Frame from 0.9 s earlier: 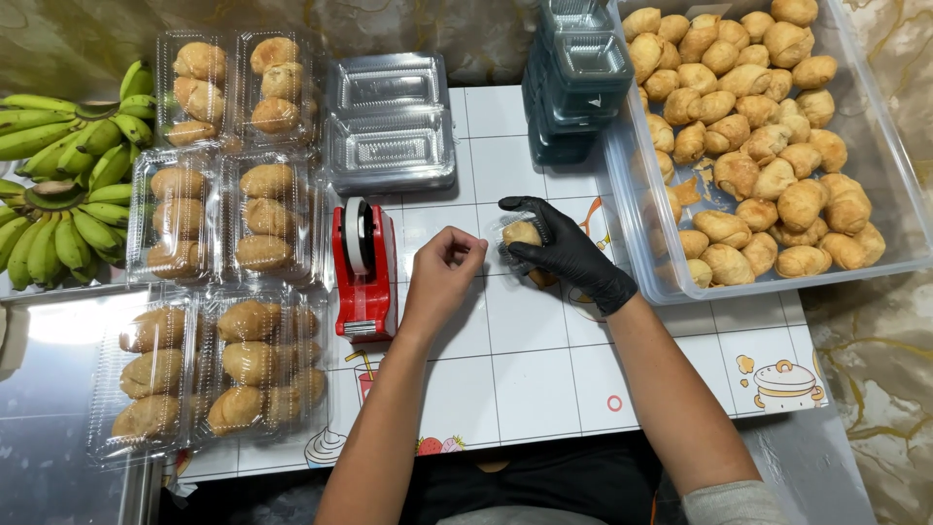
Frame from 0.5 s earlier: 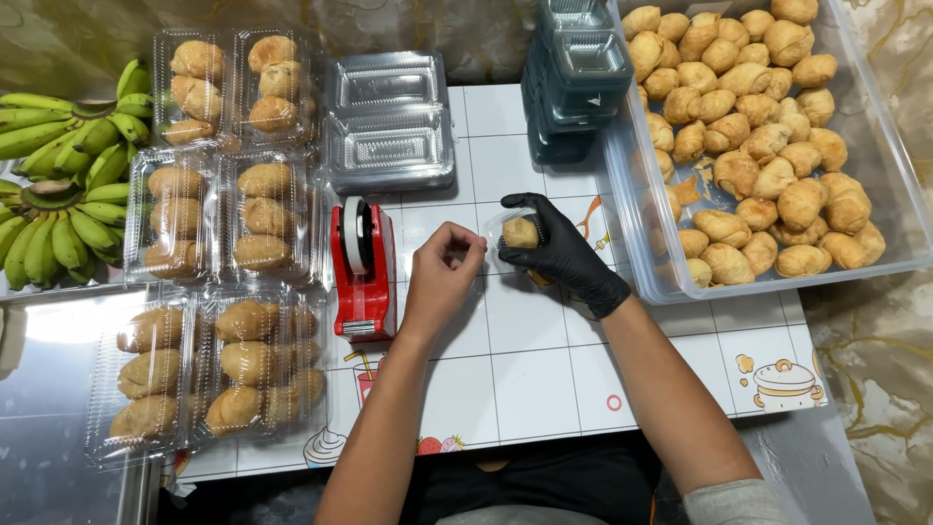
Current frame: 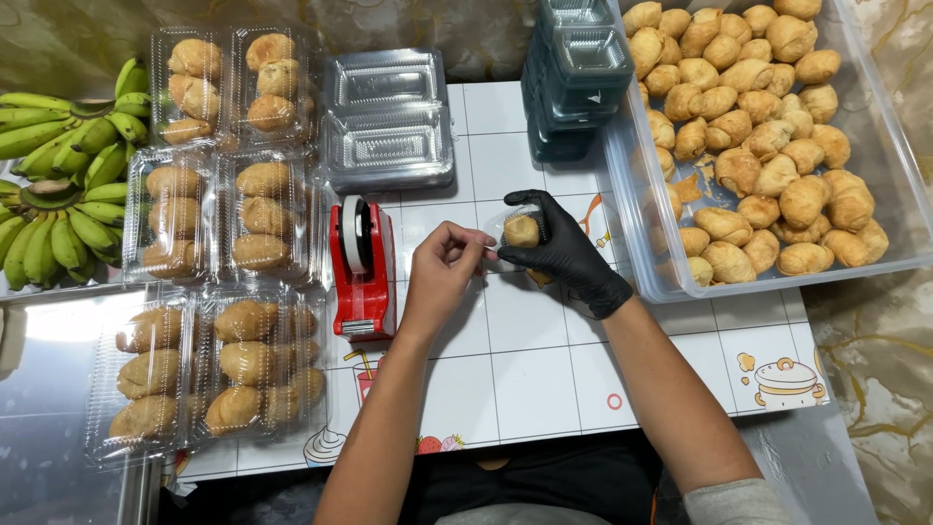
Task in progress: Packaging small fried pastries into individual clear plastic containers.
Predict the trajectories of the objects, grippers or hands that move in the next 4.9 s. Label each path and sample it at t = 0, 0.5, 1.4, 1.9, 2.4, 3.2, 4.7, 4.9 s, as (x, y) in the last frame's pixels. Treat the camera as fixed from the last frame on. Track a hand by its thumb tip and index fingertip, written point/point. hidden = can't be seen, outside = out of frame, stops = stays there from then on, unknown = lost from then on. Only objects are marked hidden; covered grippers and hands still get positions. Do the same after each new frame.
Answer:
left hand: (481, 239)/(482, 246) (487, 240)/(487, 246) (480, 239)/(481, 246) (467, 230)/(469, 240) (462, 225)/(466, 238) (494, 237)/(470, 218) (496, 238)/(493, 255) (494, 235)/(497, 245)
right hand: (496, 263)/(507, 203) (496, 246)/(502, 205) (495, 256)/(508, 219) (495, 263)/(503, 218) (496, 266)/(501, 224) (505, 228)/(506, 206) (499, 237)/(501, 209) (499, 236)/(500, 210)

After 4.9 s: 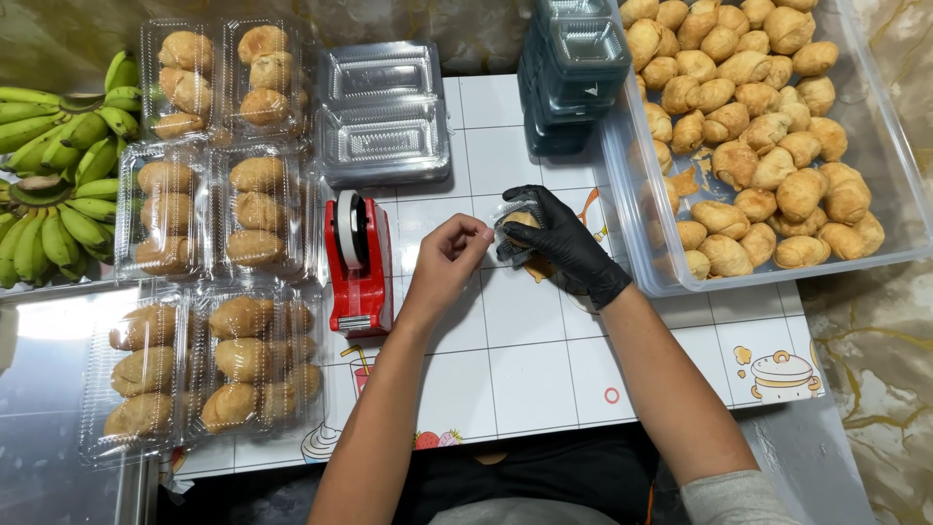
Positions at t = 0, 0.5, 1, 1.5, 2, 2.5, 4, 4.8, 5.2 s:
small clear plastic container with one fried pastry: (518, 229) (518, 229) (518, 228) (518, 227) (523, 223) (521, 224) (502, 207) (496, 196) (490, 192)
left hand: (491, 230)/(494, 239) (494, 236)/(490, 245) (498, 236)/(488, 246) (485, 237)/(483, 233) (473, 233)/(478, 240) (486, 240)/(494, 236) (489, 228)/(483, 220) (482, 221)/(477, 209) (475, 225)/(463, 209)
right hand: (496, 230)/(497, 204) (495, 233)/(497, 204) (497, 231)/(497, 202) (499, 226)/(499, 196) (497, 227)/(499, 190) (496, 225)/(500, 191) (516, 206)/(519, 178) (497, 220)/(504, 170) (496, 210)/(501, 183)

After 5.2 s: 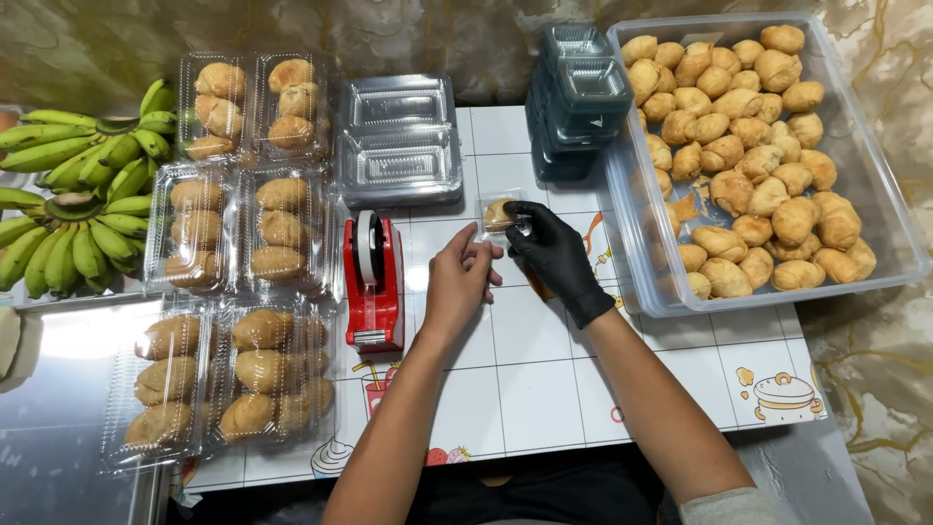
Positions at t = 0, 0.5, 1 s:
small clear plastic container with one fried pastry: (500, 214) (503, 209) (496, 147)
left hand: (487, 245)/(475, 230) (464, 246)/(464, 242) (451, 250)/(447, 238)
right hand: (506, 231)/(510, 206) (509, 284)/(497, 244) (484, 204)/(480, 164)

